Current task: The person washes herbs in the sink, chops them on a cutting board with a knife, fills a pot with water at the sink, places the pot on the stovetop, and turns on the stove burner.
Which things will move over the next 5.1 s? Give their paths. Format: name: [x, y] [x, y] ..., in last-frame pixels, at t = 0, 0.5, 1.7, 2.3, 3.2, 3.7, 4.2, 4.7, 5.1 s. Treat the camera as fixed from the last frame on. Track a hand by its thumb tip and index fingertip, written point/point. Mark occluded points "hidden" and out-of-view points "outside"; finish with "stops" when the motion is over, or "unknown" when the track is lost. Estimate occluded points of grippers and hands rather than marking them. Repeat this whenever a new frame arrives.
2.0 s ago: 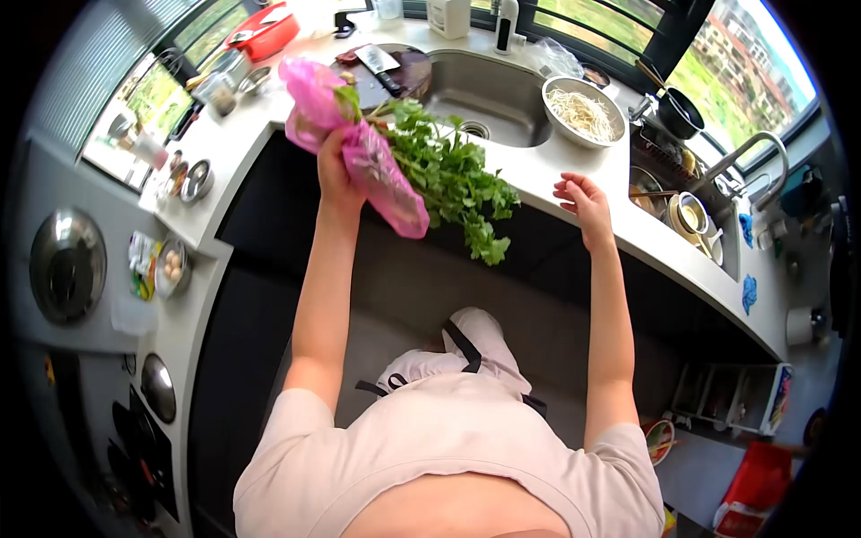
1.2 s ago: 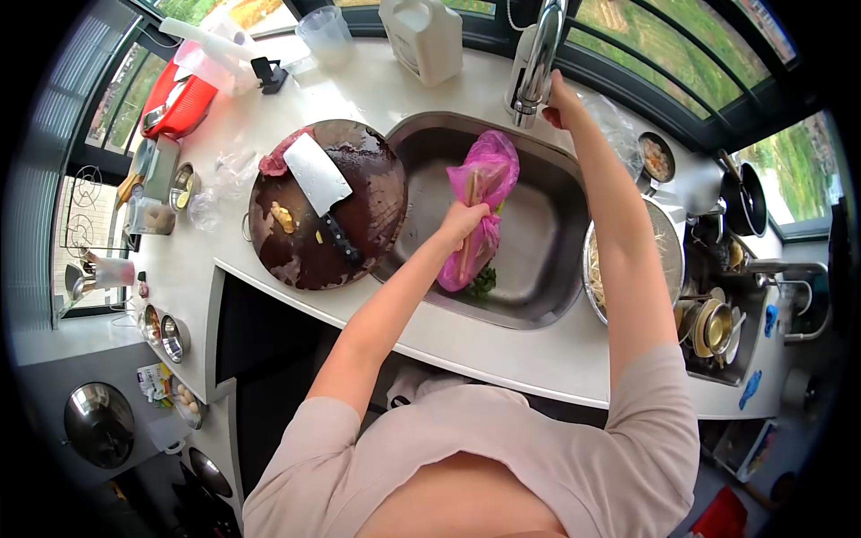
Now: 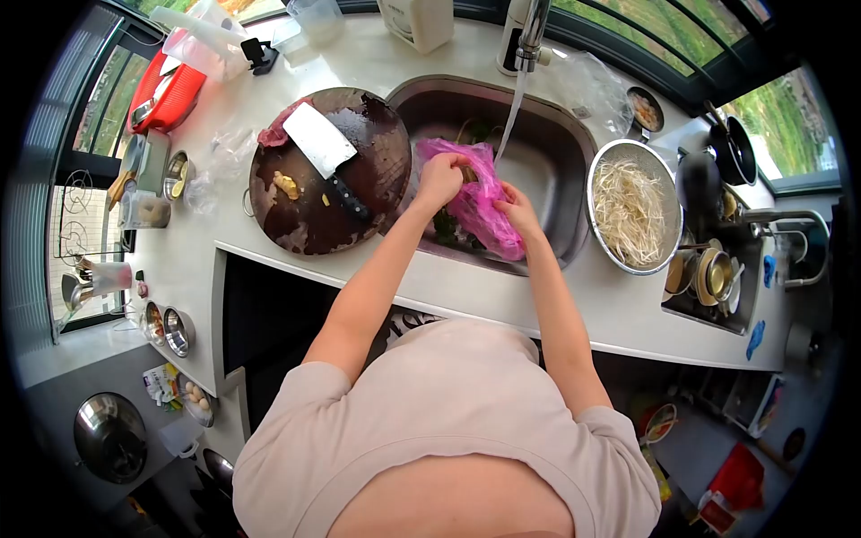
pink plastic bag: [478, 199] [514, 193] [541, 212] [617, 65] [574, 60] [581, 67] stops
bunch of long celery stalks: [460, 188] [473, 172] [456, 173] [450, 170] [449, 181] [457, 175] [481, 207] [493, 210] [495, 206]
bunch of leafy cilantro: [451, 226] [502, 267] [491, 217] [511, 187] stops
left hand: [462, 166]/[469, 160] [479, 116]/[506, 139] [454, 136]/[451, 142] [496, 163]/[492, 157] [441, 217]/[431, 218] [464, 193]/[460, 194] [474, 194]/[472, 195] [491, 202]/[478, 193] [486, 172]/[479, 184]
right hand: [490, 202]/[489, 180] [534, 206]/[531, 185] [592, 204]/[585, 201] [670, 64]/[663, 56] [591, 50]/[604, 41] [488, 150]/[474, 135] [495, 209]/[492, 200] [493, 200]/[500, 199] [501, 192]/[510, 191]

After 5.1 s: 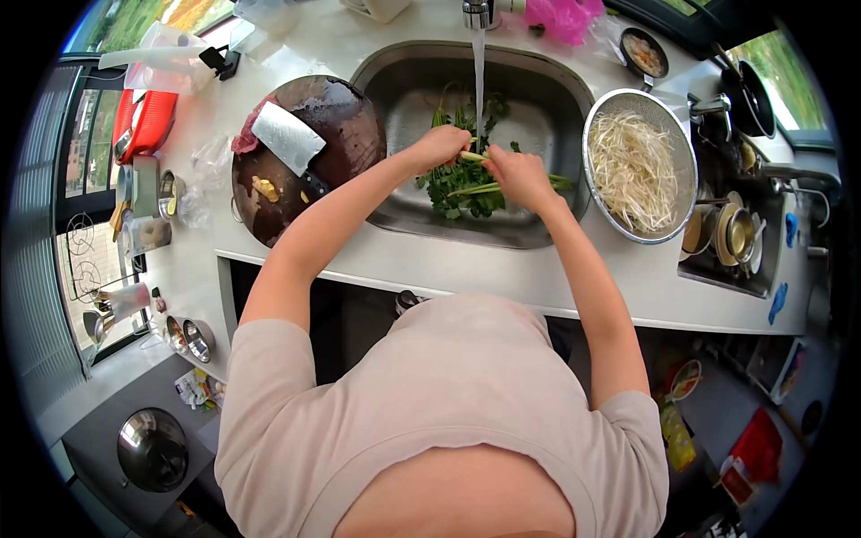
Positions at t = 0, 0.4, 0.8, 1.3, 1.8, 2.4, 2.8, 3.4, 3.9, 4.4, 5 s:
bunch of long celery stalks: [482, 178] [481, 180] [496, 179] [484, 161] [487, 162] [487, 170] [490, 165] [484, 167] [478, 147] [431, 86] [409, 89]
left hand: [468, 141]/[462, 155] [477, 165]/[466, 161] [410, 97]/[423, 103] [473, 100]/[482, 104] [478, 88]/[495, 103] [481, 107]/[487, 109] [487, 112]/[493, 109] [474, 110]/[479, 106] [472, 89]/[490, 105] [347, 7]/[362, 20] [298, 18]/[316, 24]
right hand: [486, 162]/[496, 160] [485, 166]/[495, 164] [512, 118]/[516, 129] [470, 124]/[480, 105] [480, 127]/[475, 135] [480, 132]/[471, 147] [493, 133]/[478, 144] [487, 133]/[474, 145] [479, 108]/[468, 133] [469, 131]/[476, 148] [500, 158]/[497, 141]

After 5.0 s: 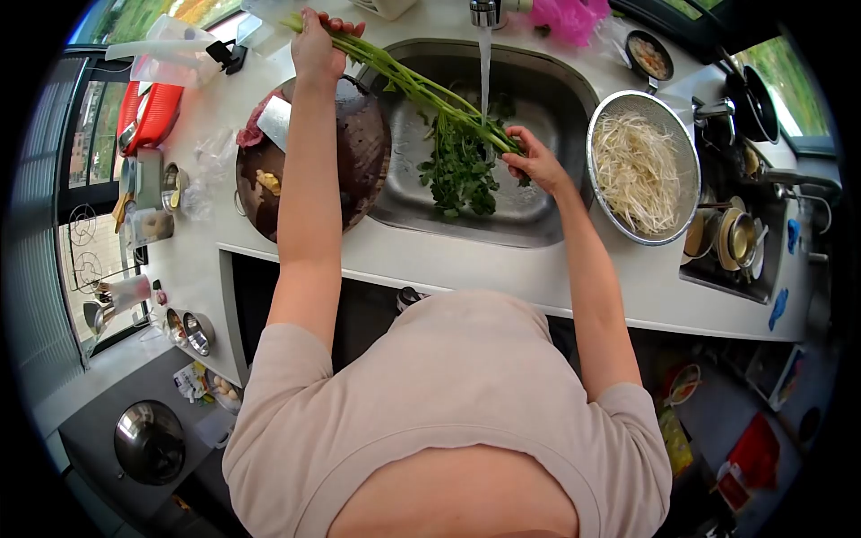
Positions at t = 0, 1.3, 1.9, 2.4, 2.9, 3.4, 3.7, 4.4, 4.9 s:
bunch of long celery stalks: [414, 85] [471, 140] [458, 165] [472, 162] [478, 160] [480, 159] [471, 157] [393, 80] [476, 152]
left hand: [306, 12]/[324, 19] [485, 142]/[470, 155] [476, 125]/[481, 137] [491, 112]/[491, 114] [487, 113]/[492, 123] [493, 110]/[499, 114] [482, 105]/[490, 112] [332, 19]/[348, 17] [503, 131]/[502, 135]
right hand: [504, 156]/[501, 139] [493, 139]/[488, 130] [502, 121]/[500, 123] [489, 120]/[476, 116] [497, 133]/[492, 139] [496, 135]/[487, 147] [489, 131]/[481, 133] [492, 109]/[487, 125] [523, 73]/[513, 73]

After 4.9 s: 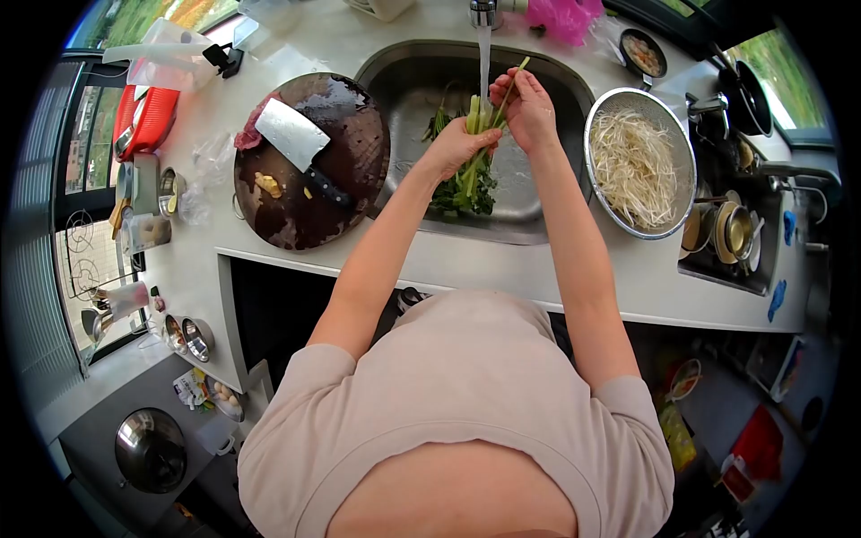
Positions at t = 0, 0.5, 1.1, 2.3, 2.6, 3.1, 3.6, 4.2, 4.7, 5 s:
bunch of long celery stalks: [475, 151] [470, 128] [413, 75] [459, 126] [470, 125] [423, 93] [436, 110] [428, 114] [421, 122] [418, 122]
left hand: [502, 129]/[501, 134] [475, 81]/[480, 85] [366, 18]/[380, 22] [466, 72]/[471, 79] [479, 81]/[487, 85] [388, 44]/[397, 45] [404, 54]/[414, 54] [412, 64]/[419, 66] [391, 74]/[399, 76] [381, 70]/[389, 70]
right hand: [520, 72]/[510, 72] [474, 87]/[472, 89] [447, 119]/[445, 131] [512, 97]/[496, 96] [478, 63]/[463, 65] [468, 111]/[466, 123] [479, 119]/[480, 110] [496, 108]/[491, 111] [523, 116]/[520, 113] [457, 132]/[454, 122]

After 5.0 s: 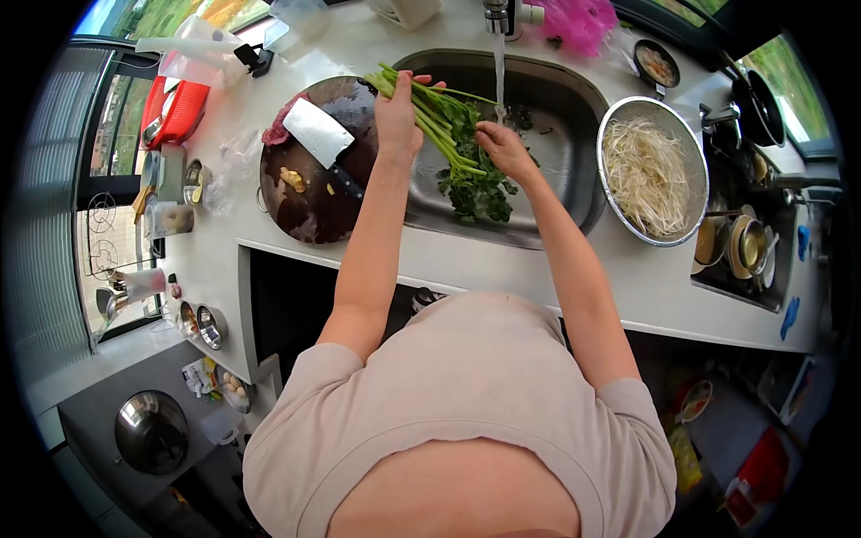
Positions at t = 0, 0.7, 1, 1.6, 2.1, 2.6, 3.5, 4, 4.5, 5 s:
bunch of long celery stalks: [439, 126] [464, 131] [500, 130] [466, 99] [361, 82] [327, 140] stops
bunch of leafy cilantro: [476, 188] [476, 188] [476, 188] [476, 188] [470, 169] [471, 163] [531, 193] [526, 162] [494, 181] [497, 190]
left hand: [404, 74]/[411, 75] [458, 80]/[466, 82] [503, 83]/[510, 78] [439, 46]/[450, 55] [368, 42]/[349, 51] [406, 95]/[405, 75] [501, 198]/[487, 199] [478, 148]/[475, 157] [495, 124]/[502, 136] [502, 126]/[512, 135]
right hand: [476, 138]/[473, 128] [530, 111]/[537, 101] [497, 108]/[493, 100] [485, 133]/[492, 132] [476, 152]/[480, 145] [460, 133]/[464, 129] [503, 203]/[507, 200] [515, 150]/[522, 153] [489, 138]/[498, 120] [499, 138]/[487, 147]

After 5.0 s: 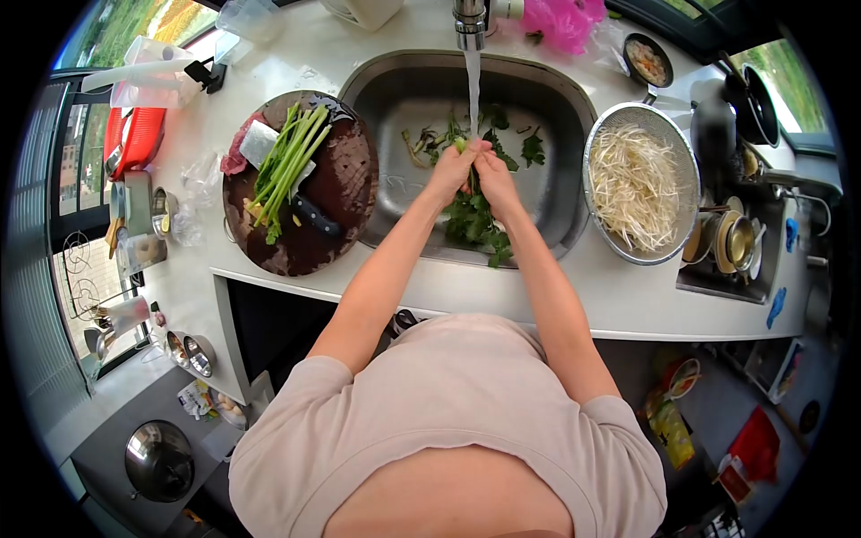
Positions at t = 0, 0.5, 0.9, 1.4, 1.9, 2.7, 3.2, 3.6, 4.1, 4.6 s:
bunch of leafy cilantro: [474, 208] [416, 145] [420, 148] [432, 170] [419, 205] [426, 200] [422, 159] [425, 177] [429, 203] [467, 186]
left hand: [476, 139]/[488, 145] [388, 96]/[400, 107] [461, 138]/[463, 124] [481, 207]/[478, 197] [416, 161]/[418, 161] [426, 159]/[424, 153] [460, 179]/[479, 165] [476, 212]/[473, 206] [442, 138]/[443, 145] [477, 140]/[470, 139]
right hand: [474, 152]/[461, 162] [475, 136]/[478, 132] [472, 129]/[466, 132] [500, 202]/[496, 200] [519, 143]/[515, 144] [445, 120]/[460, 122] [478, 177]/[480, 188] [490, 210]/[488, 206] [478, 131]/[466, 138] [500, 118]/[472, 128]

